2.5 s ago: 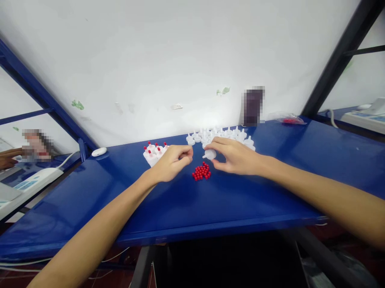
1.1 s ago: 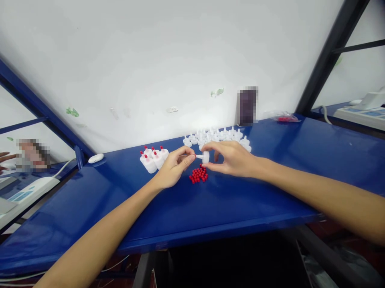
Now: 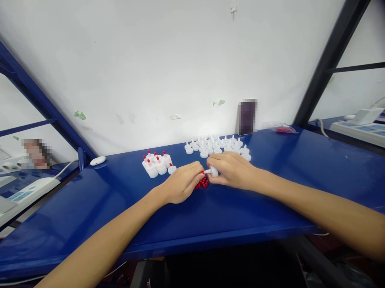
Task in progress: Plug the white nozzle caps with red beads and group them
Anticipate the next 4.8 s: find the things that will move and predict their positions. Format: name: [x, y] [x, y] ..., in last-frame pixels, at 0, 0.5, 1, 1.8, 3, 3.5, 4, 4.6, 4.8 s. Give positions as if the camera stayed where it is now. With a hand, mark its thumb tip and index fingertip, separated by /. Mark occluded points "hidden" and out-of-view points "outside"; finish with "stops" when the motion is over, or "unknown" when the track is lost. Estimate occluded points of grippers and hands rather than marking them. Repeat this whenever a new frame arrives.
white nozzle cap: [212, 171] [213, 173] [208, 167] [175, 149] hidden hidden hidden hidden hidden
white nozzle cap: hidden hidden hidden [205, 153] [206, 157] [206, 159] [207, 152] [209, 162] [209, 163]
left hand: [204, 175]/[200, 182] [200, 175]/[198, 182] [198, 167]/[197, 176] [169, 150]/[167, 153] [179, 172]/[183, 170] [190, 185]/[190, 184] [189, 182]/[189, 183] [194, 157]/[193, 164] [196, 157]/[196, 163]
right hand: [208, 174]/[213, 171] [208, 176]/[214, 172] [205, 168]/[210, 163] [209, 157]/[215, 159] [207, 156]/[204, 155] [204, 164]/[206, 159] [209, 160]/[204, 151] [208, 170]/[201, 158] [207, 170]/[201, 159]

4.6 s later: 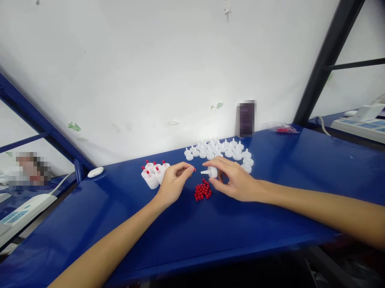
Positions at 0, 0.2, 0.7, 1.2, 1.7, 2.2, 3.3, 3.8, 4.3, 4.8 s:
white nozzle cap: [212, 172] [212, 173] [211, 175] [215, 177] [212, 179] [217, 188] [224, 206] [221, 202] [226, 228] [225, 229]
red bead: [195, 170] [198, 170] [202, 175] [201, 174] [201, 178] [205, 188] hidden [211, 209] [229, 243] [228, 244]
left hand: [195, 167]/[195, 173] [197, 166]/[198, 172] [203, 175]/[203, 178] [201, 173]/[201, 176] [202, 179]/[204, 185] [206, 193]/[201, 202] [216, 215]/[209, 217] [213, 217]/[205, 207] [233, 256]/[244, 198] [232, 258]/[243, 208]
right hand: [211, 180]/[202, 167] [210, 180]/[203, 168] [209, 182]/[202, 171] [212, 182]/[207, 174] [210, 184]/[202, 171] [208, 189]/[218, 183] [216, 221]/[232, 209] [215, 221]/[224, 210] [215, 215]/[229, 228] [215, 217]/[226, 234]

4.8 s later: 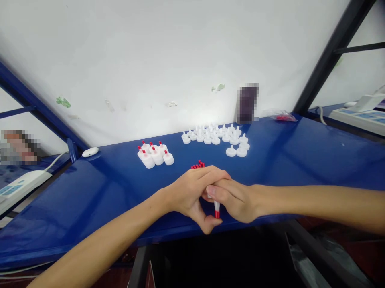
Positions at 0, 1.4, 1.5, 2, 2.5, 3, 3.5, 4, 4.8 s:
white nozzle cap: [216, 201] [149, 149] [151, 150] [154, 150] hidden hidden hidden hidden hidden
white nozzle cap: [231, 151] [231, 151] [231, 151] [219, 156] [215, 160] [214, 159] [213, 151] [213, 160] [217, 162]
left hand: [220, 226]/[235, 184] [155, 143]/[153, 148] [159, 145]/[157, 148] [162, 146]/[162, 146] [192, 169]/[198, 169] [187, 165]/[190, 164] [190, 167]/[193, 169] [205, 169]/[204, 168] [208, 172]/[205, 152]
right hand: [207, 192]/[217, 207] [231, 143]/[241, 146] [231, 146]/[241, 149] [218, 150]/[224, 155] [214, 164]/[211, 156] [215, 165]/[211, 159] [212, 156]/[205, 150] [210, 164]/[200, 159] [207, 167]/[209, 164]

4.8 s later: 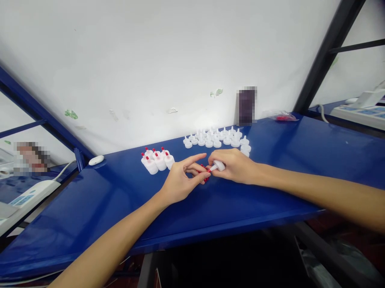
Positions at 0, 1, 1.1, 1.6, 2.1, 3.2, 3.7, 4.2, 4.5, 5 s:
white nozzle cap: [219, 166] [223, 180] [226, 182] [225, 200] [220, 200] [165, 162] [163, 173] stops
white nozzle cap: [245, 154] [245, 154] [245, 154] [245, 154] [245, 154] hidden hidden [217, 164] [214, 163] [217, 166]
red bead: [209, 170] [219, 189] [222, 190] [221, 208] [217, 211] hidden hidden hidden [161, 169] [161, 169]
left hand: [211, 175]/[207, 156] [212, 180]/[215, 167] [212, 185]/[216, 169] [226, 233]/[236, 172] [230, 237]/[245, 186] [166, 156]/[152, 165] [167, 161]/[161, 161] [191, 167]/[205, 160] [194, 166]/[204, 162] [197, 166]/[201, 165]
right hand: [210, 170]/[212, 168] [211, 186]/[221, 184] [213, 186]/[222, 185] [212, 202]/[225, 201] [206, 210]/[212, 208] [229, 147]/[240, 150] [232, 153]/[239, 157] [213, 168]/[217, 160] [212, 162]/[215, 160] [214, 166]/[217, 160]

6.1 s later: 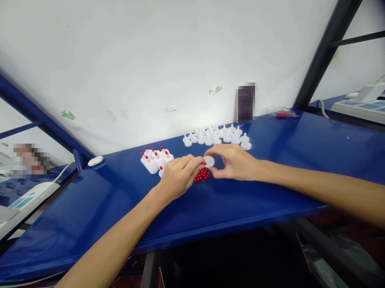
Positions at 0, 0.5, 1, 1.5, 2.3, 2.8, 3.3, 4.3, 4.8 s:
white nozzle cap: [209, 161] [210, 162] [208, 160] [210, 162] [216, 176] [214, 185] [214, 184] [153, 167] [157, 176]
red bead: [204, 163] [203, 163] [203, 165] [208, 172] [220, 188] [218, 197] [216, 195] [151, 157] [153, 181]
left hand: [202, 167]/[203, 163] [201, 165]/[202, 162] [201, 167]/[202, 164] [206, 176]/[209, 170] [213, 199]/[216, 161] [229, 220]/[236, 169] [228, 213]/[233, 172] [160, 162]/[153, 165] [162, 166]/[159, 166]
right hand: [211, 169]/[206, 160] [212, 169]/[206, 160] [211, 167]/[206, 158] [209, 168]/[202, 162] [211, 195]/[211, 183] [211, 196]/[213, 196] [207, 199]/[202, 191] [233, 146]/[240, 143] [235, 150]/[238, 149]

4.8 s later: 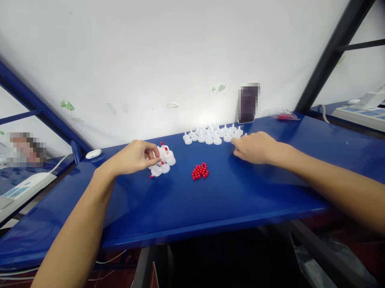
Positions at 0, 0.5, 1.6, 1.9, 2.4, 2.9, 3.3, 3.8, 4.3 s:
white nozzle cap: [156, 170] [145, 189] [152, 162] [152, 160] hidden hidden hidden hidden hidden
white nozzle cap: hidden [225, 155] [222, 157] [221, 158] [220, 158] [213, 165] [212, 164] [211, 160] [211, 160]
left hand: [161, 161]/[158, 162] [151, 186]/[148, 176] [162, 156]/[150, 157] [164, 162]/[153, 162] [167, 156]/[156, 160] [197, 166]/[185, 176] [196, 164]/[182, 173] [192, 162]/[181, 169] [192, 169]/[188, 173]
right hand: [235, 149]/[238, 148] [225, 155]/[225, 153] [222, 158]/[223, 156] [220, 160]/[222, 156] [217, 162]/[221, 156] [210, 170]/[210, 159] [212, 169]/[213, 162] [213, 165]/[211, 159] [211, 164]/[212, 159]

